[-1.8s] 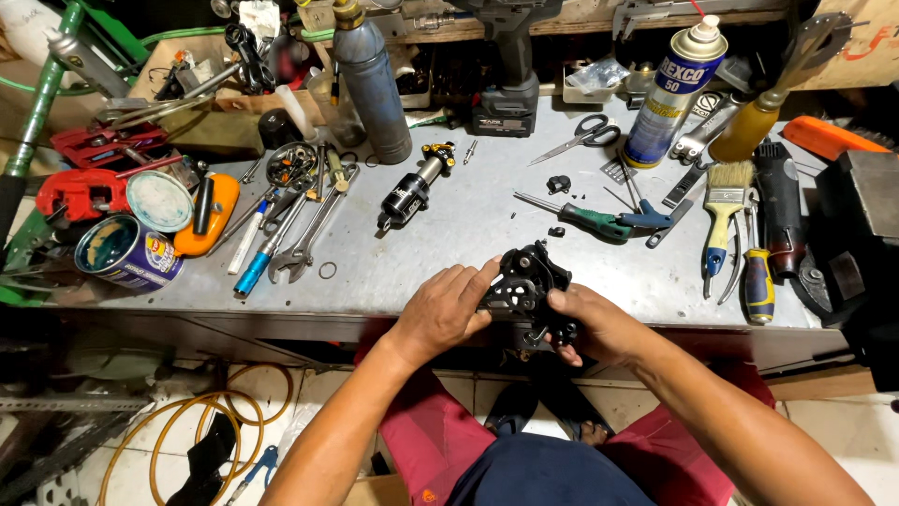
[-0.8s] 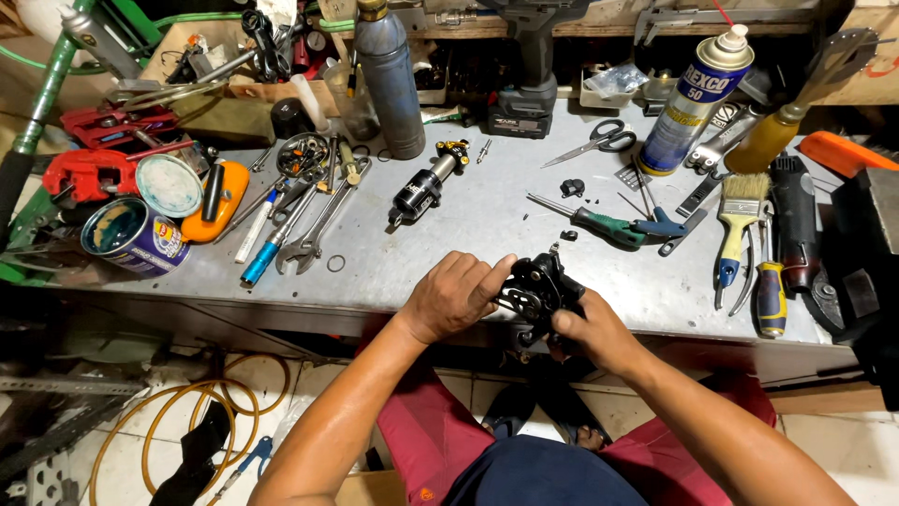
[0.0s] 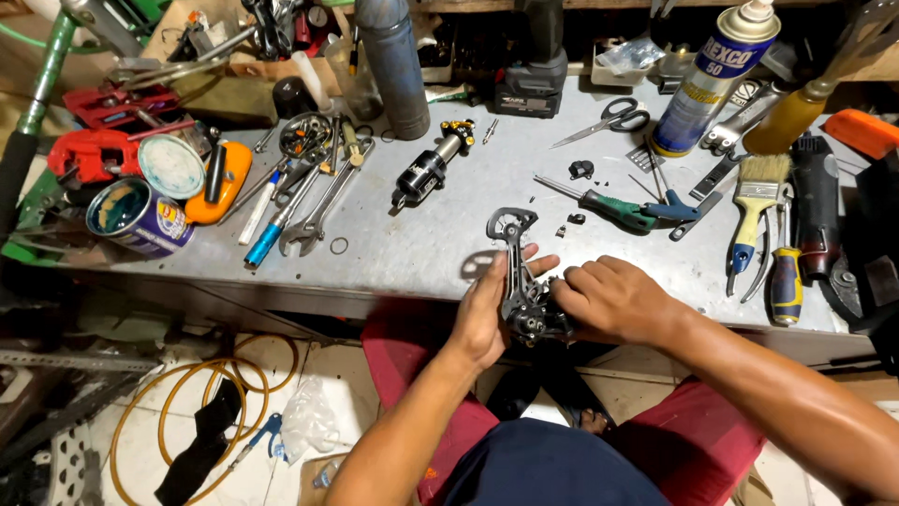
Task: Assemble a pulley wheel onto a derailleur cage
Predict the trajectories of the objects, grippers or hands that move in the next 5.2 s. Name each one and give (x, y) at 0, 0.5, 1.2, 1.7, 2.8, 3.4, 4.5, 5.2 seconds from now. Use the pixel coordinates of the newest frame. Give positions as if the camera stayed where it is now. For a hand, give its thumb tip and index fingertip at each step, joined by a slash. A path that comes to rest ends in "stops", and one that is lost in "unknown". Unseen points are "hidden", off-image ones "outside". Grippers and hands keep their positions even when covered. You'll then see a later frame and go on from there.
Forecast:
black bicycle rear derailleur: (525, 292) (517, 285) (510, 305) (520, 282) (519, 276) (515, 254) (479, 226) (474, 227)
tiny dark screw: (532, 198) (532, 198) (532, 198) (532, 198) (532, 198) (532, 198) (532, 190) (490, 228)
left hand: (501, 261)/(538, 248) (495, 259)/(526, 245) (494, 299)/(516, 275) (505, 274)/(531, 248) (502, 292)/(518, 229) (488, 253)/(515, 202) (456, 213)/(491, 182) (459, 224)/(476, 181)
right hand: (553, 323)/(560, 284) (559, 298)/(551, 276) (509, 352)/(542, 270) (517, 337)/(537, 265) (507, 332)/(522, 263) (506, 301)/(530, 236) (536, 195)/(537, 188) (495, 232)/(492, 224)

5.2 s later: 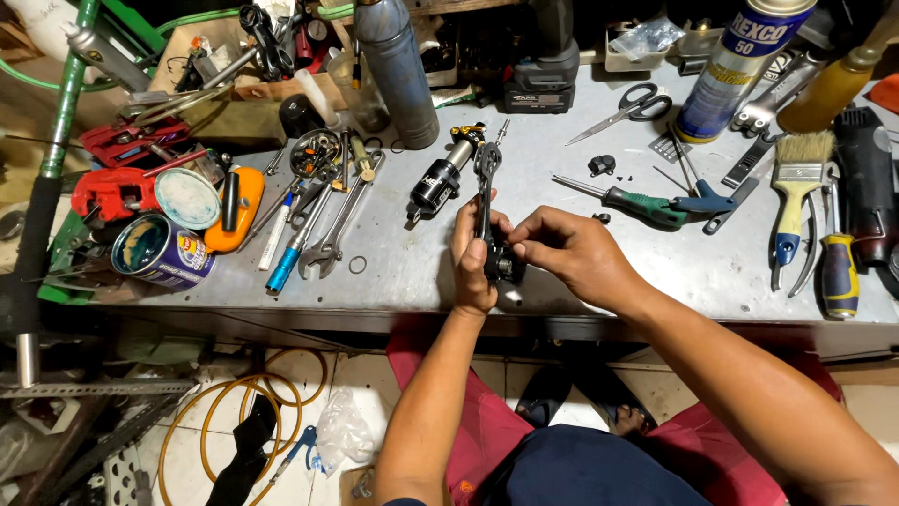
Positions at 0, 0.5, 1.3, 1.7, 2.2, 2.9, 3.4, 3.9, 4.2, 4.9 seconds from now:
left hand: (477, 241)/(491, 192) (490, 250)/(484, 191) (489, 251)/(484, 193) (488, 250)/(485, 193) (494, 252)/(486, 195) (497, 256)/(490, 195) (489, 249)/(488, 197) (483, 246)/(483, 193) stops
right hand: (515, 246)/(512, 237) (502, 243)/(506, 240) (501, 239)/(505, 245) (499, 241)/(503, 247) (502, 250)/(509, 252) (512, 246)/(519, 253) (567, 228)/(570, 219) (561, 229)/(559, 219) (565, 226)/(558, 221) (565, 220)/(566, 212)

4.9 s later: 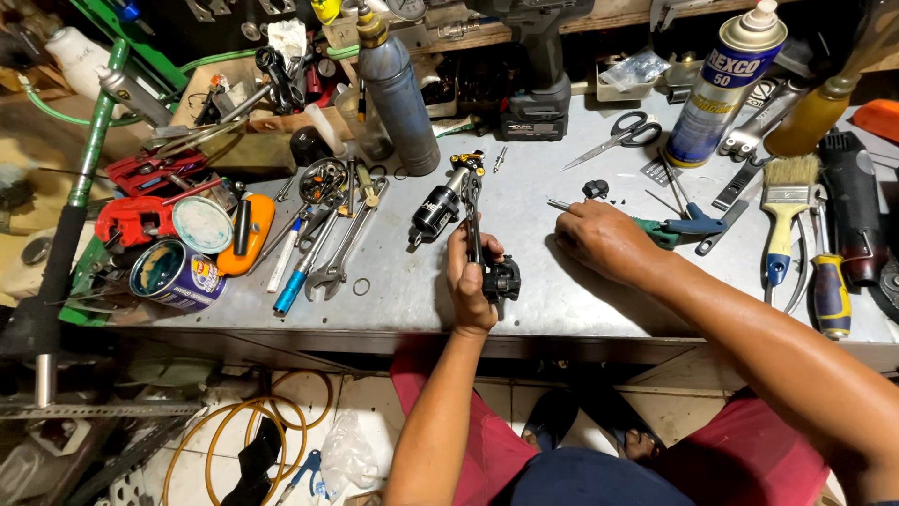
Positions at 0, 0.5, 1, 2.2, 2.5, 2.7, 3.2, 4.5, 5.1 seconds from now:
left hand: (474, 267)/(479, 216) (481, 271)/(480, 217) (482, 273)/(475, 220) (489, 274)/(485, 226) (493, 276)/(485, 224) (495, 276)/(486, 223) (490, 275)/(486, 225) stops
right hand: (560, 243)/(561, 235) (507, 268)/(512, 270) (503, 268)/(506, 270) (502, 268)/(509, 276) (504, 273)/(512, 281) (505, 268)/(511, 276) (556, 228)/(553, 222) (502, 269)/(503, 273) (525, 256)/(519, 246)

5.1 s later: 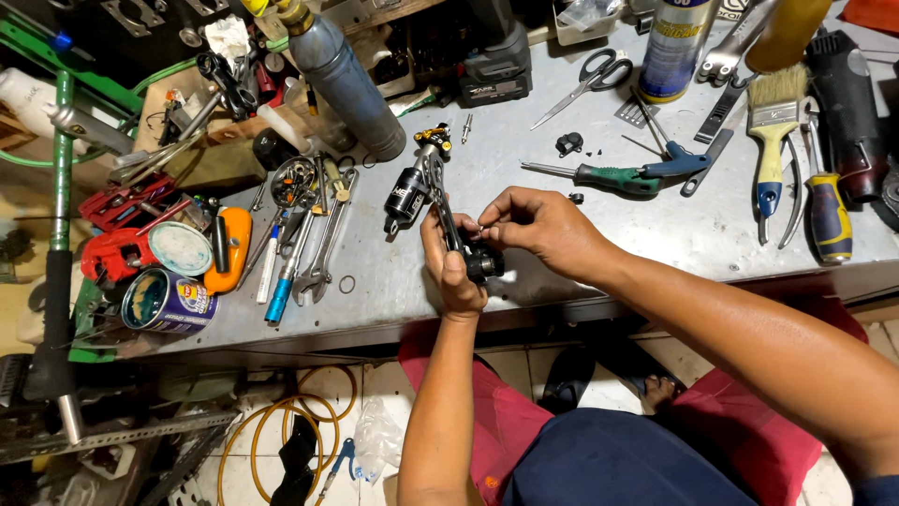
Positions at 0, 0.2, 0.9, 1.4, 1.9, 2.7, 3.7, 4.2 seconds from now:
left hand: (453, 255)/(446, 203) (450, 256)/(446, 206) (455, 256)/(447, 203) (452, 256)/(440, 200) (451, 256)/(438, 200) (456, 258)/(440, 201) (472, 259)/(450, 201) (469, 261)/(454, 206)
right hand: (490, 230)/(484, 220) (491, 234)/(484, 223) (478, 239)/(481, 237) (471, 244)/(475, 246) (471, 244)/(477, 248) (473, 239)/(486, 255) (481, 252)/(487, 253) (535, 223)/(534, 213)

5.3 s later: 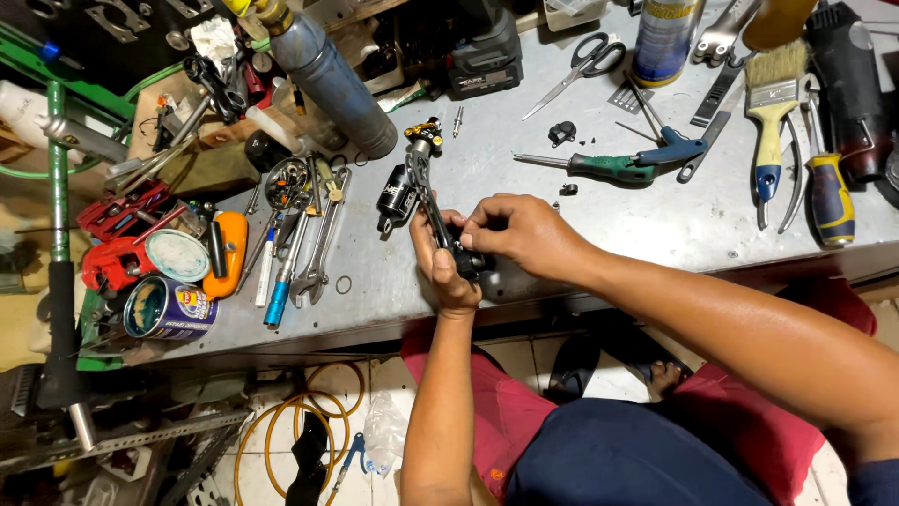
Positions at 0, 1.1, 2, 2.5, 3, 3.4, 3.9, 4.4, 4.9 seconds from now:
black bicycle rear derailleur: (451, 243) (450, 244) (450, 245) (451, 245) (456, 220) (416, 197) (393, 226) (409, 250) (454, 233)
left hand: (440, 255)/(429, 196) (441, 251)/(427, 198) (444, 252)/(431, 201) (444, 253)/(432, 201) (438, 222)/(435, 179) (375, 193)/(399, 150) (339, 221)/(366, 171) (360, 236)/(408, 185) (408, 234)/(439, 184)
right hand: (464, 237)/(471, 237) (459, 239)/(471, 246) (460, 230)/(476, 248) (461, 224)/(470, 245) (531, 186)/(535, 181) (513, 236)/(517, 229) (456, 247)/(456, 239) (482, 220)/(487, 215) (497, 204)/(497, 203)

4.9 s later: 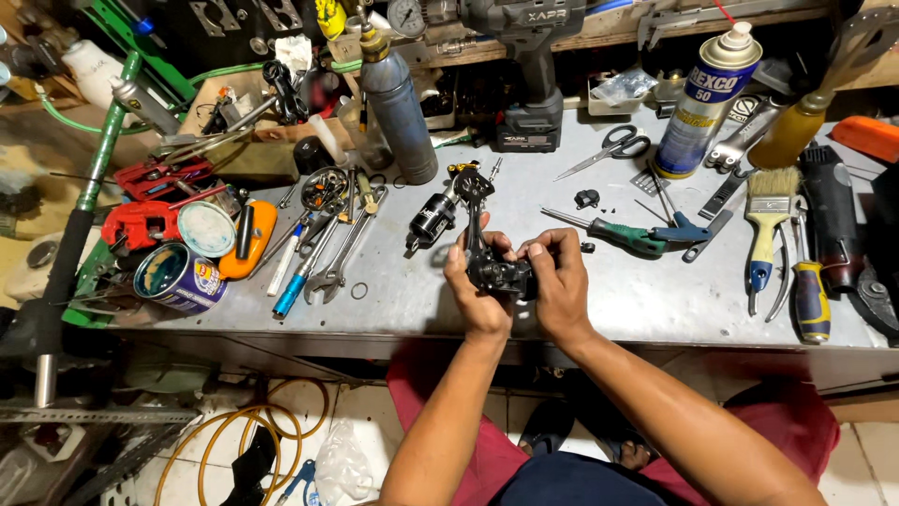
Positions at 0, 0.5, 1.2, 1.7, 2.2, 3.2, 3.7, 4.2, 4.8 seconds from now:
black bicycle rear derailleur: (492, 261) (523, 217) (530, 217) (521, 228) (532, 219) (548, 241) (533, 276) (541, 283) (539, 309)
left hand: (453, 252)/(486, 216) (499, 196)/(511, 189) (522, 203)/(531, 182) (514, 212)/(528, 186) (513, 215)/(539, 179) (535, 260)/(547, 202) (519, 278)/(541, 233) (506, 281)/(558, 252) (514, 300)/(570, 320)
right hand: (536, 243)/(534, 244) (536, 208)/(534, 218) (528, 252)/(535, 216) (513, 260)/(526, 224) (518, 251)/(537, 217) (531, 285)/(548, 248) (584, 258)/(577, 232) (556, 203)/(567, 217) (556, 237)/(584, 222)

